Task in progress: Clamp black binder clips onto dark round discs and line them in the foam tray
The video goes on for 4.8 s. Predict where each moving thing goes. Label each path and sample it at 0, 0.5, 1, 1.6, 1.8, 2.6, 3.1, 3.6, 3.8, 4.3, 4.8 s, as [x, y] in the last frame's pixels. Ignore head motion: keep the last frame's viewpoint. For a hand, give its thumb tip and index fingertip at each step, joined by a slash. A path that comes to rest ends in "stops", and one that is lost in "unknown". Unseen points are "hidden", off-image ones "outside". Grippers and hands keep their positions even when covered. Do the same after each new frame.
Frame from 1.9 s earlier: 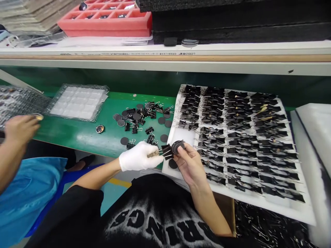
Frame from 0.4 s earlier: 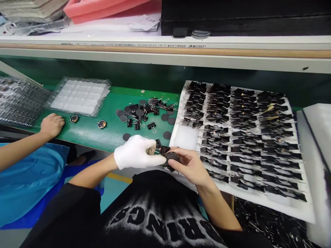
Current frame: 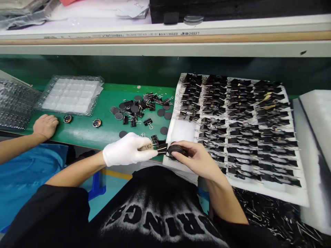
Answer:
dark round disc assembly: [177, 152] [179, 156] [178, 149] [185, 122] stops
black binder clip: hidden [184, 157] [185, 145] [192, 123] [195, 124] [194, 123] stops
black binder clip: [162, 147] [167, 156] [174, 148] [181, 122] [184, 121] [183, 121] stops
round black and gold part: [97, 123] [97, 123] [97, 123] [97, 123] [97, 123] [97, 123] [96, 125] [120, 123] [159, 135] [171, 142] [171, 144]
dark round disc: hidden hidden hidden [189, 148] [189, 148] hidden hidden [174, 141] [173, 139] [172, 140] [171, 142]
left hand: [154, 152]/[143, 154] [161, 162]/[153, 160] [169, 151]/[163, 154] [177, 126]/[175, 119] [181, 125]/[175, 119] [180, 125]/[176, 116] [101, 126]/[93, 118] [128, 126]/[120, 117] [162, 136]/[159, 127] [175, 146]/[174, 133] [138, 119]/[129, 124]
right hand: [171, 153]/[168, 150] [172, 159]/[166, 152] [182, 153]/[184, 136] [177, 161]/[174, 149] [171, 163]/[165, 155] [188, 152]/[178, 142] [185, 150]/[177, 148] [176, 139]/[172, 132] [175, 139]/[175, 131] [173, 142]/[173, 133] [173, 143]/[171, 136]

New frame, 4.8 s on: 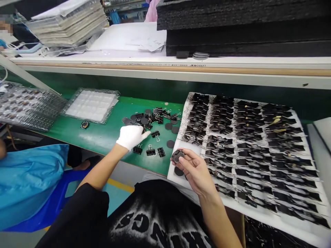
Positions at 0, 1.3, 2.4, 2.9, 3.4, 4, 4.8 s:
round black and gold part: [177, 158] [188, 153] [181, 157] [176, 165] [187, 165] [188, 168] [186, 149]
dark round disc: [178, 156] [189, 152] [181, 156] [176, 164] [187, 163] [188, 167] [186, 148]
black binder clip: hidden [172, 153] [178, 162] [186, 163] [194, 164] [196, 169] [191, 150]
black binder clip: [155, 134] [155, 134] [161, 136] [169, 155] [171, 164] [176, 167] [180, 148]
left hand: [147, 131]/[138, 134] [164, 160]/[152, 159] [160, 133]/[152, 139] [164, 162]/[151, 159] [163, 167]/[153, 165] [168, 170]/[160, 167] [178, 152]/[176, 145]
right hand: [179, 157]/[178, 150] [189, 153]/[190, 148] [179, 154]/[177, 150] [172, 163]/[171, 158] [182, 165]/[180, 163] [184, 170]/[179, 165] [190, 177]/[191, 169]

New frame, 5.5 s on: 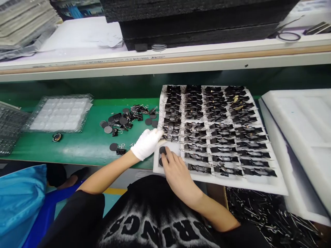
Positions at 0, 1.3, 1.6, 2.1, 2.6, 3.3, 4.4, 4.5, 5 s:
round black and gold part: [57, 137] [92, 143] [139, 155] [151, 160] [151, 155] [152, 165] [160, 152] [161, 150] [146, 165]
dark round disc: [162, 150] [151, 155] [146, 155] [153, 158] [153, 153] [154, 164] [164, 151] [165, 149] [147, 163]
black binder clip: [118, 153] [118, 153] [118, 153] [118, 153] [121, 149] [150, 159] [155, 153] [157, 155] hidden
black binder clip: [134, 151] [134, 151] [134, 151] [134, 151] [134, 151] [134, 151] [134, 151] [135, 151] [143, 157]
left hand: [165, 141]/[160, 135] [99, 145]/[82, 135] [147, 158]/[140, 134] [149, 162]/[147, 146] [120, 148]/[118, 151] [145, 166]/[134, 162] [132, 146]/[130, 144] [133, 147]/[129, 145] [134, 157]/[129, 156]
right hand: [170, 164]/[161, 155] [151, 154]/[153, 150] [155, 159]/[149, 157] [151, 160]/[152, 156] [152, 154]/[151, 152] [150, 169]/[146, 166] [161, 153]/[164, 149] [165, 149]/[165, 149] [141, 168]/[141, 163]

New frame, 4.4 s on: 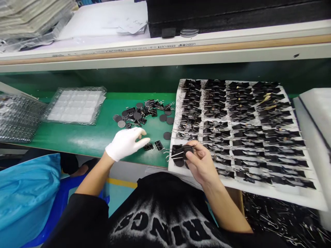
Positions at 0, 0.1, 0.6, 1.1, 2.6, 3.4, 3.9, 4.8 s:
round black and gold part: [187, 152] [190, 150] [167, 163] [171, 170] [180, 148] [187, 144] [187, 143] [184, 144]
dark round disc: [187, 150] [190, 148] [167, 162] [171, 169] [180, 148] [187, 143] [187, 142] [184, 144]
black binder clip: [177, 152] [181, 154] hidden hidden [186, 148] [194, 145] [192, 145] [191, 145]
black binder clip: [148, 147] [149, 146] [160, 154] [162, 160] [174, 147] [181, 143] [181, 141] [179, 143]
left hand: [148, 141]/[145, 139] [148, 142]/[143, 140] [152, 153]/[148, 153] [155, 164]/[152, 161] [171, 151]/[173, 145] [176, 146]/[177, 139] [178, 144]/[175, 136] [114, 134]/[104, 126]
right hand: [185, 152]/[186, 147] [191, 148]/[187, 147] [160, 166]/[160, 161] [166, 172]/[165, 169] [188, 162]/[197, 149] [205, 159]/[208, 152] [203, 155]/[203, 146] [174, 164]/[179, 165]

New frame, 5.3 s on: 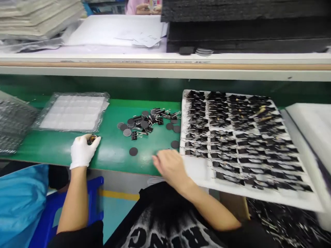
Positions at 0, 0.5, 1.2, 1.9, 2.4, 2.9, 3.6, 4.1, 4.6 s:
black binder clip: [168, 153] [168, 153] [168, 153] [168, 153] [168, 153] [168, 153] [168, 153] [168, 153] [179, 162]
round black and gold part: [92, 140] [112, 145] [153, 154] [154, 156] [163, 151] [164, 151] [161, 158] [170, 170] [183, 175]
dark round disc: hidden hidden [163, 152] [154, 154] [163, 149] [164, 149] [161, 157] [170, 168] [182, 174]
right hand: [153, 155]/[158, 161] [137, 144]/[138, 145] [163, 151]/[162, 147] [157, 154]/[155, 145] [166, 147]/[165, 145] [169, 151]/[168, 147] [164, 159]/[162, 151] [173, 171]/[170, 164] [187, 175]/[180, 167]

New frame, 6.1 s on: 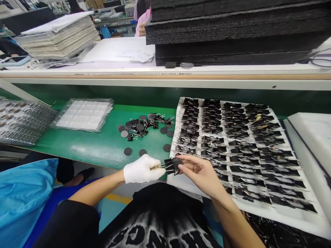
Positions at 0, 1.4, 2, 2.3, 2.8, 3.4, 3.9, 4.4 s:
black binder clip: [170, 165] hidden hidden [185, 177] [188, 171] [190, 167] stops
round black and gold part: [177, 166] [167, 177] [177, 172] [177, 176] [177, 184] [185, 165] stops
dark round disc: [177, 165] [167, 176] [177, 171] [177, 175] [177, 183] [185, 165] stops
black binder clip: [130, 137] [160, 168] [165, 169] [169, 174] [173, 183] [180, 164] stops
left hand: [160, 170]/[151, 173] [153, 173]/[147, 170] [156, 168]/[149, 170] [161, 174]/[151, 175] [172, 176]/[172, 182] [178, 166]/[175, 159] [146, 152]/[141, 138] [98, 139]/[93, 136]
right hand: [178, 165]/[176, 157] [162, 178]/[158, 175] [174, 173]/[170, 168] [175, 177]/[170, 172] [186, 192]/[177, 192] [202, 177]/[200, 173] [192, 173]/[198, 168] [149, 171]/[143, 165]

